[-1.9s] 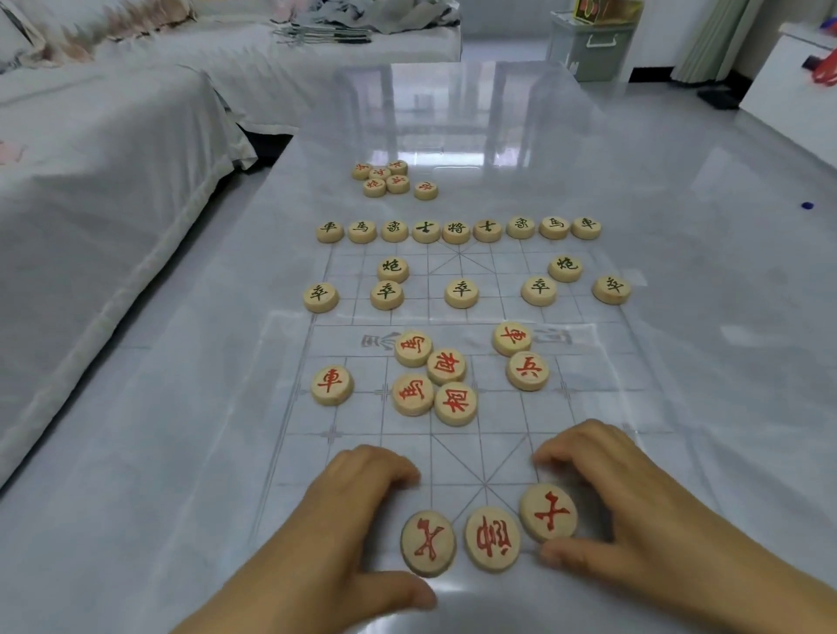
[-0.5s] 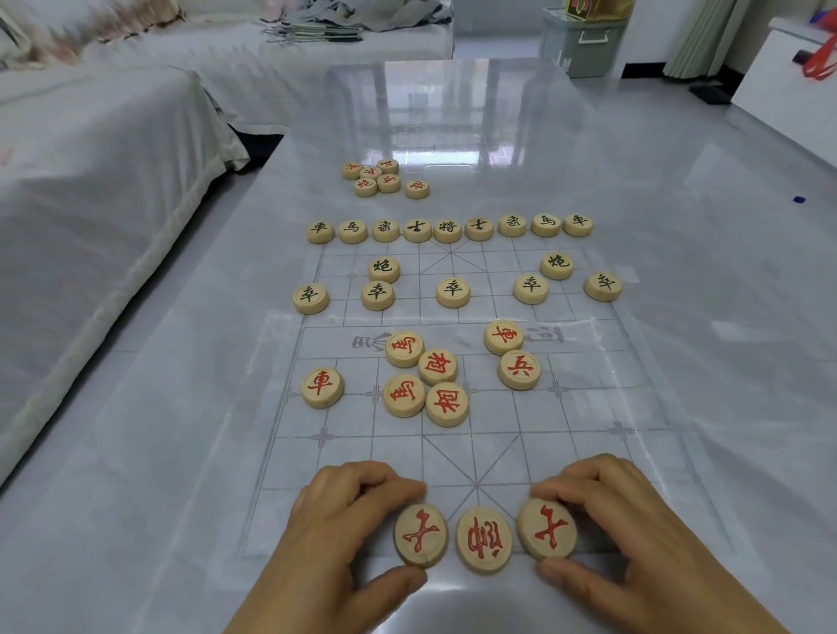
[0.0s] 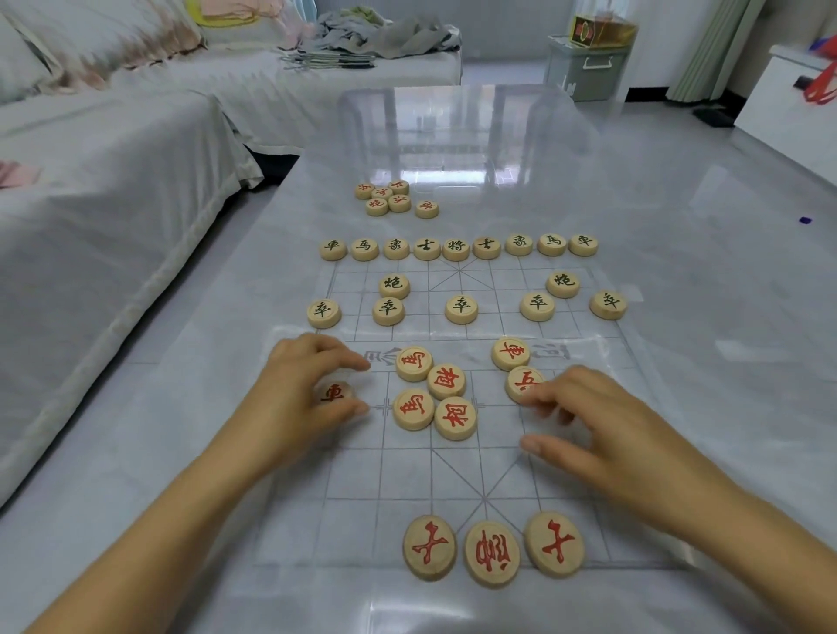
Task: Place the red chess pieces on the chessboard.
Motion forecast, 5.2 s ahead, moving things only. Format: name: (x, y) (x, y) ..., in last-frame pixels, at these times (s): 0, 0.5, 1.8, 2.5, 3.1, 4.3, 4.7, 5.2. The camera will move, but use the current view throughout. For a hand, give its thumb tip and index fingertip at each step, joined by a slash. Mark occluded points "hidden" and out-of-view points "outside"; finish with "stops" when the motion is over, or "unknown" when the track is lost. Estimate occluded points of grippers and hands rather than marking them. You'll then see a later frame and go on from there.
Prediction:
red elephant piece: (455, 417) (493, 431) (584, 452) (586, 459) (623, 534) (626, 554) stops
red elephant piece: (446, 380) (446, 380) (446, 380) (455, 366) (377, 536) (375, 551) stops
left hand: (373, 399)/(377, 358) (308, 350)/(317, 343) (342, 421)/(339, 377) (473, 363)/(477, 335) (378, 597)/(394, 471) (344, 516)/(339, 433) (346, 360)/(352, 343) (346, 346)/(357, 342)
right hand: (508, 443)/(499, 402) (476, 433)/(478, 405) (581, 479)/(561, 418) (579, 482)/(573, 443) (635, 593)/(603, 511) (657, 494)/(604, 438) (533, 337)/(525, 323) (525, 338)/(519, 325)

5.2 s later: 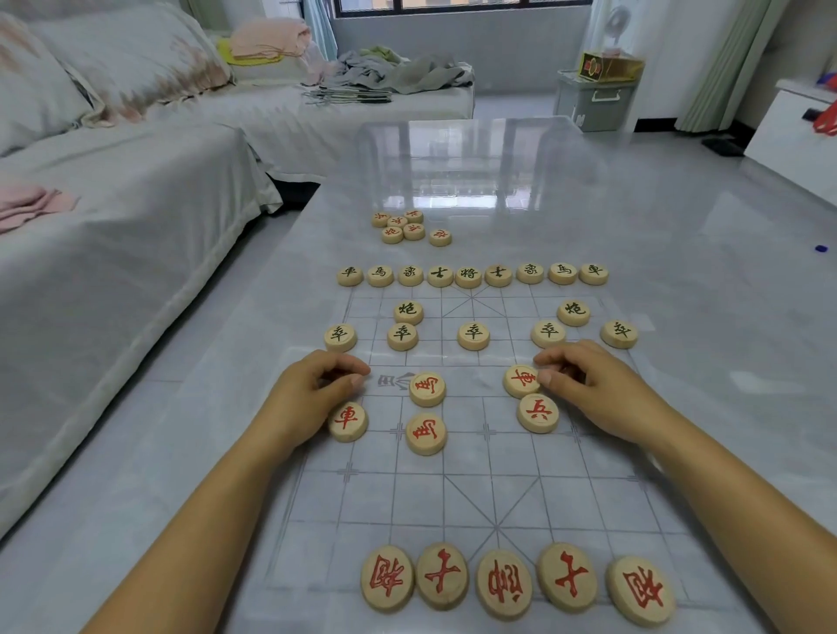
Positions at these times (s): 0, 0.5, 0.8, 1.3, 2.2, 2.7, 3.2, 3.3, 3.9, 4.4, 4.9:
red horse piece: (428, 388) (425, 384) (362, 385) (346, 498) (329, 556) (325, 570) stops
red horse piece: (426, 433) (425, 430) (517, 408) (610, 474) (686, 553) (701, 586) stops
left hand: (362, 371)/(372, 367) (436, 391)/(455, 358) (373, 405)/(388, 357) (344, 555)/(366, 451) (329, 606)/(345, 510) (326, 623)/(341, 515) unknown
right hand: (536, 367)/(530, 353) (395, 432)/(421, 385) (499, 423)/(493, 388) (617, 519)/(586, 453) (710, 606)/(661, 522) outside/(669, 550) unknown

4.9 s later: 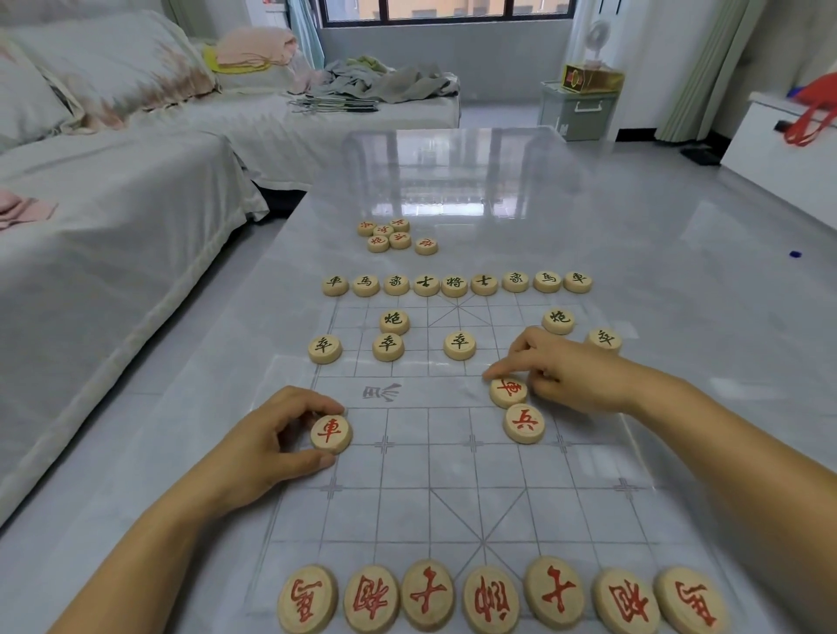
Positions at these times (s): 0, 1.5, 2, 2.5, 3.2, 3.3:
red chariot piece: (331, 433) hidden (249, 599) (246, 590) (244, 584) (243, 583)
red chariot piece: (509, 390) (737, 569) (752, 600) hidden hidden hidden
right hand: (520, 376)/(478, 369) outside/(705, 528) outside/(710, 562) unknown

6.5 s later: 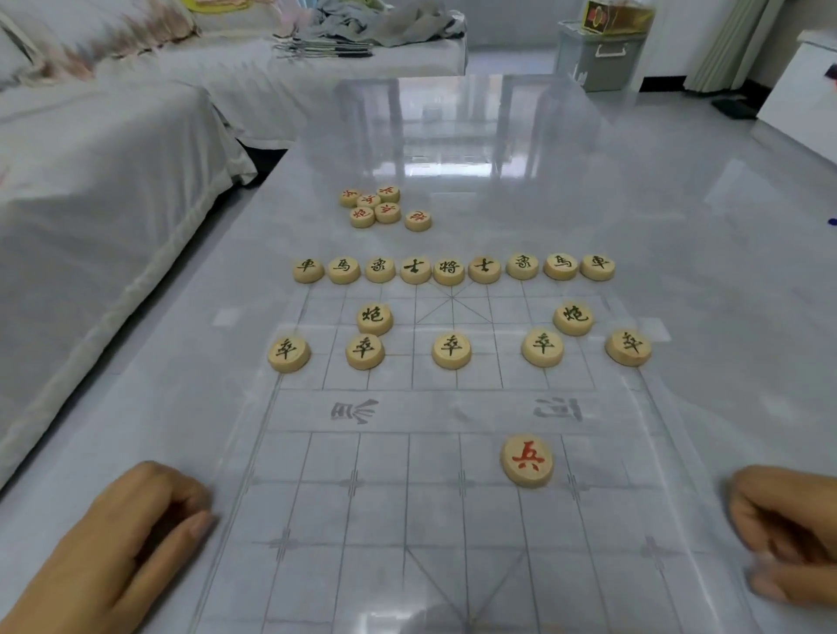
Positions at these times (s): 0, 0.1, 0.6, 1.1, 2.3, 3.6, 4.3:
red cannon piece: (361, 217) (361, 217) (361, 217) (361, 217) hidden (268, 492) hidden
red cannon piece: (417, 220) (417, 220) (417, 220) (417, 220) (445, 206) (623, 496) (626, 492)
red soldier piece: (387, 212) (387, 212) (387, 212) (387, 212) (315, 251) (326, 464) (327, 462)

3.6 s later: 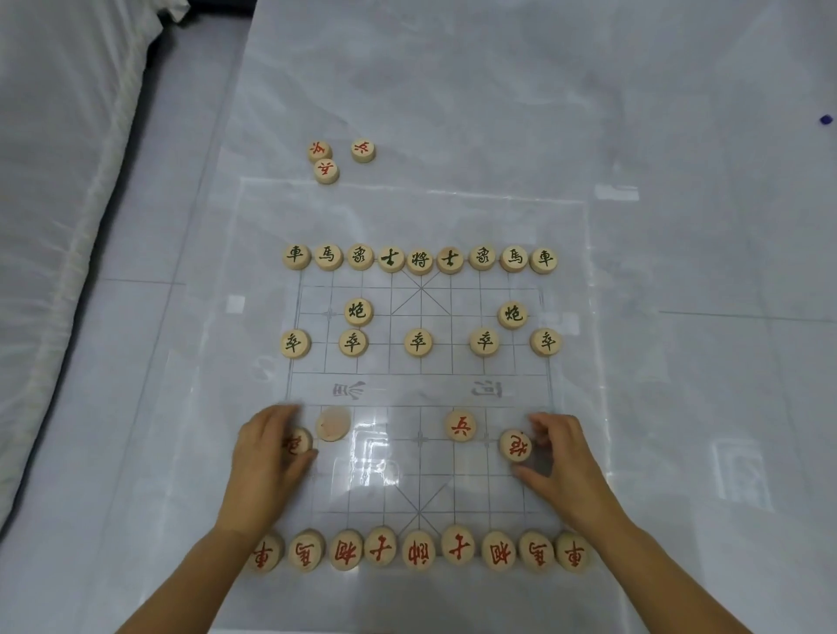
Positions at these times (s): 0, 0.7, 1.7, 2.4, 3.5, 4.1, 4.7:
red cannon piece: (298, 442) hidden (292, 466) (308, 471) (322, 470) stops
red cannon piece: (515, 446) (518, 442) (520, 441) (520, 442) (522, 470) stops
left hand: (310, 458)/(299, 412) (344, 436)/(334, 403) (298, 485)/(289, 449) (321, 484)/(296, 445) (325, 486)/(323, 448) (327, 489)/(319, 451) (328, 494)/(321, 451)
right hand: (513, 467)/(524, 414) (513, 464)/(520, 425) (513, 462)/(521, 427) (515, 465)/(520, 428) (522, 498)/(516, 454) (522, 498)/(515, 455) (525, 506)/(516, 459)

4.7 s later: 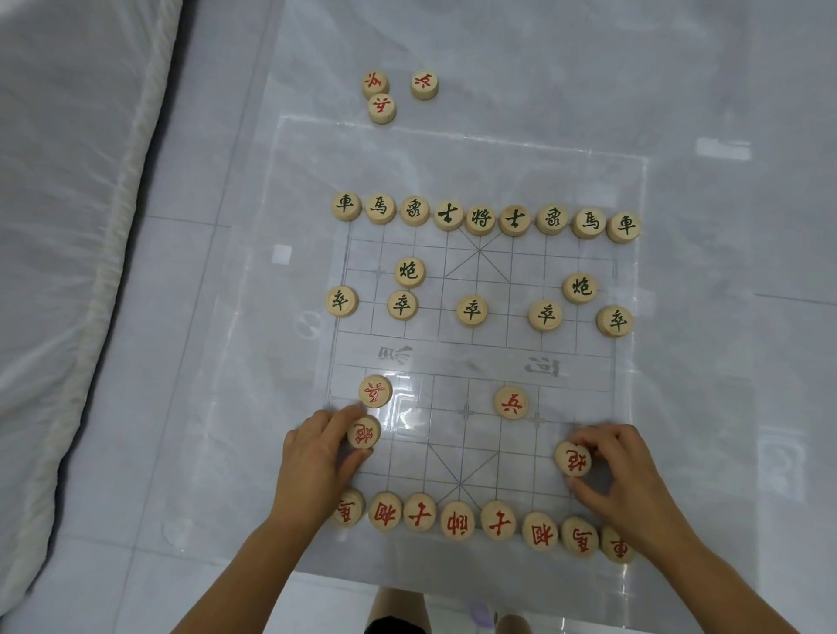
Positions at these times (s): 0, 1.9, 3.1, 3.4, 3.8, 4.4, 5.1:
red soldier piece: (374, 84) hidden (235, 349) (262, 434) (270, 429) (281, 421) (287, 390)
red soldier piece: (424, 84) hidden (268, 327) (294, 405) (327, 399) stops
red soldier piece: (381, 107) hidden hidden hidden (314, 449) (308, 445) (308, 445)

